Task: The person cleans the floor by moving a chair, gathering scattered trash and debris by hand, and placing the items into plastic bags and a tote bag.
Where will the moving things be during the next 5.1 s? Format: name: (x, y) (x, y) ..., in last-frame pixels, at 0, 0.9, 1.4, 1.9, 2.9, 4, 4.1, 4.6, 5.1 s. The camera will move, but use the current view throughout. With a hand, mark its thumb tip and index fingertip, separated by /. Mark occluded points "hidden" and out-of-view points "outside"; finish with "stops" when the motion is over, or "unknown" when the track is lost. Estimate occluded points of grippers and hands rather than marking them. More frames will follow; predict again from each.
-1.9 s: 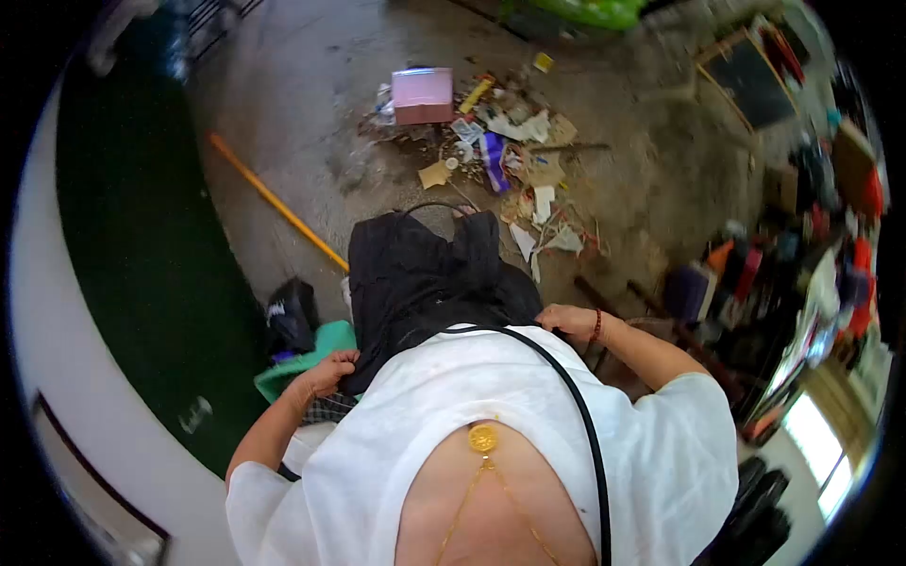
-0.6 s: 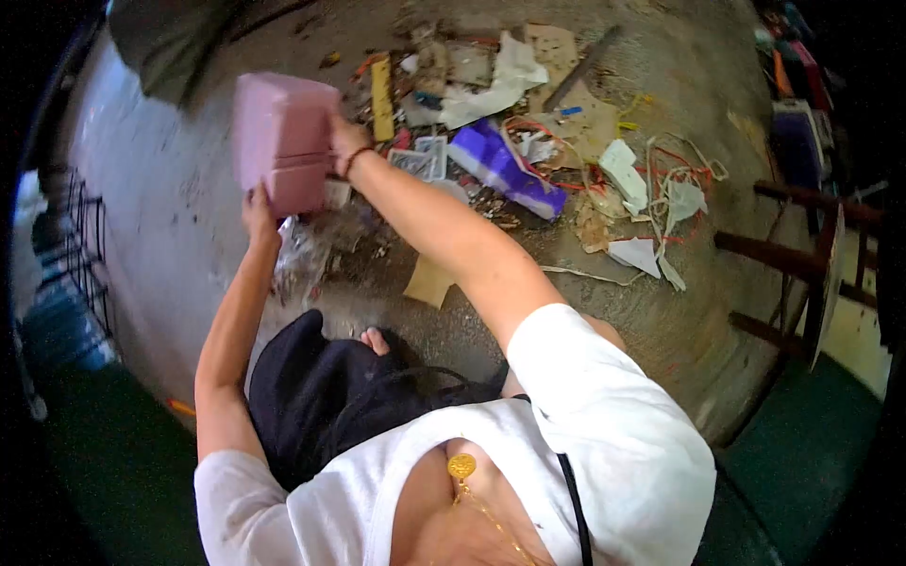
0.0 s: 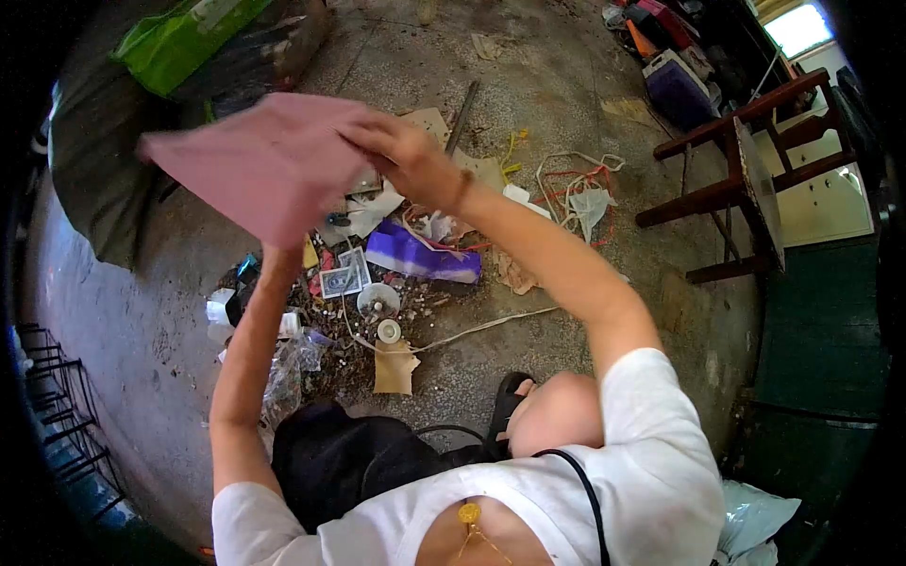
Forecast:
pink dustpan: (269, 163) (447, 228) (656, 250) (633, 251) (517, 247) (475, 291) (477, 297) (449, 345) (454, 342)
purple wrapper: (422, 255) (422, 255) (422, 255) (422, 255) (422, 255) (422, 255) (422, 255) (404, 361) (425, 361)
clear plastic bag: (287, 375) (287, 375) (287, 375) (287, 375) (287, 375) (287, 375) (308, 368) (322, 364) (343, 354)
left hand: (297, 200)/(295, 182) (402, 257)/(396, 247) (367, 290)/(349, 276) (348, 247)/(312, 231) (347, 202)/(320, 191) (263, 384)/(244, 388) (276, 383)/(256, 392) (354, 332)/(322, 330) (389, 329)/(347, 317)
right hand: (367, 166)/(345, 129) (488, 244)/(486, 237) (678, 261)/(694, 260) (651, 261)/(668, 257) (519, 253)/(541, 223) (470, 288)/(484, 262) (470, 288)/(485, 261) (430, 318)/(443, 286) (439, 309)/(439, 295)

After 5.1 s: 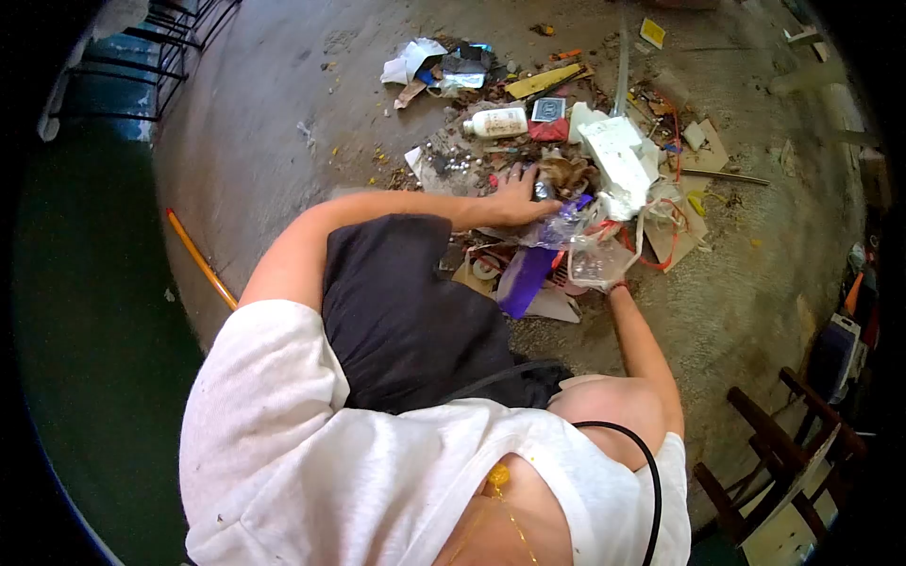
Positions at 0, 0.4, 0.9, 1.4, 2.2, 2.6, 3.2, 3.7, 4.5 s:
purple wrapper: (542, 260) (538, 254) (521, 279) (576, 304) hidden hidden outside outside outside
tangle of red and white straps: (634, 238) (634, 238) (634, 238) (692, 305) hidden hidden hidden hidden hidden
clear plastic bag: (488, 181) (502, 207) (497, 236) (495, 211) hidden hidden outside outside outside
white foam piece: (619, 163) (619, 163) (619, 163) (721, 189) hidden hidden hidden hidden hidden
crumpled white paper: (587, 122) (587, 122) (587, 122) (710, 169) hidden hidden hidden hidden hidden
left hand: (556, 207)/(529, 161) (532, 207)/(506, 161) (526, 253)/(518, 197) (621, 237)/(630, 144) unknown
right hand: (591, 241)/(597, 234) (606, 234)/(591, 233) (587, 276)/(581, 260) (678, 285)/(661, 266) unknown

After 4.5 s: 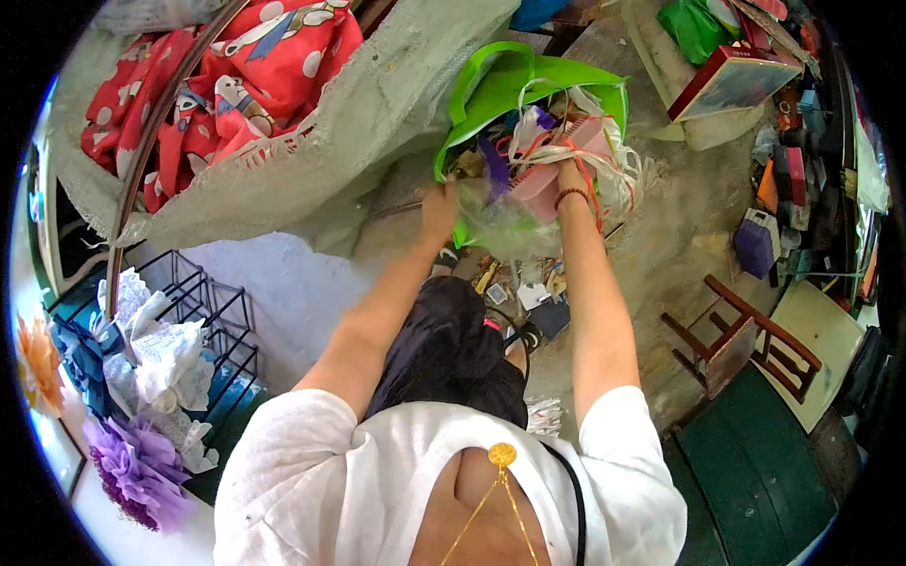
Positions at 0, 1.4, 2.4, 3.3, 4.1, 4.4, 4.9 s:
pink dustpan: (563, 167) (626, 183) (700, 181) (626, 146) (606, 356) (546, 343) (578, 327)
green tote bag: (527, 113) (502, 146) stops
tangle of red and white straps: (602, 158) (618, 157) (561, 157) (619, 210) (584, 259) (544, 215) (530, 209)
crumpled white paper: (633, 173) (633, 173) (633, 173) (633, 173) (633, 173) (591, 181) (576, 187)
left hand: (455, 183)/(438, 183) (595, 126)/(604, 113) (495, 135)/(506, 117) (605, 218)/(617, 190) (639, 221)/(628, 221) (568, 196)/(578, 191) (540, 207)/(552, 195)
right hand: (566, 153)/(563, 169) (578, 196)/(620, 186) (661, 186)/(682, 187) (579, 159)/(616, 173) (588, 361)/(586, 351) (539, 366)/(536, 361) (564, 351)/(563, 347)

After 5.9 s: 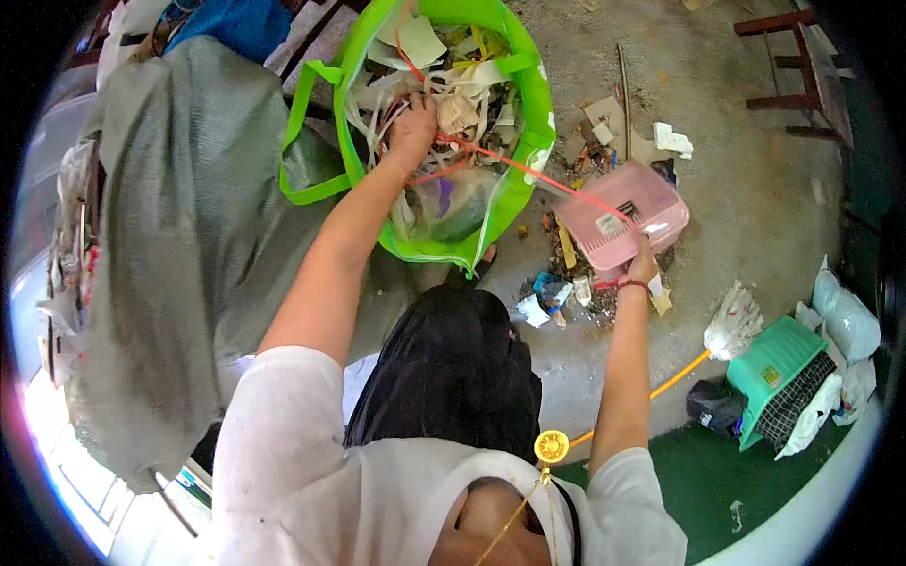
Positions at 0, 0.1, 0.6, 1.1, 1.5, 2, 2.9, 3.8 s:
pink dustpan: (623, 216) (607, 223) (611, 263) (605, 287) (580, 308) stops
green tote bag: (442, 134) (442, 134) (442, 134) (442, 134) (442, 134) (438, 126) (419, 163) (430, 163)
tangle of red and white straps: (460, 139) (458, 143) (456, 158) (523, 199) (521, 171) (472, 186) (422, 259) (422, 190)
left hand: (422, 116)/(423, 101) (430, 124)/(430, 111) (430, 145)/(430, 127) (489, 197)/(506, 170) (489, 188)/(506, 162) (436, 208)/(446, 180) (428, 260)/(428, 233) (404, 189)/(393, 172)
right hand: (639, 230)/(644, 231) (626, 233)/(627, 235) (639, 278)/(641, 266) (628, 287)/(622, 274) (612, 251)/(625, 245) (537, 190)/(543, 187) (481, 238)/(486, 229) (505, 231)/(507, 217)

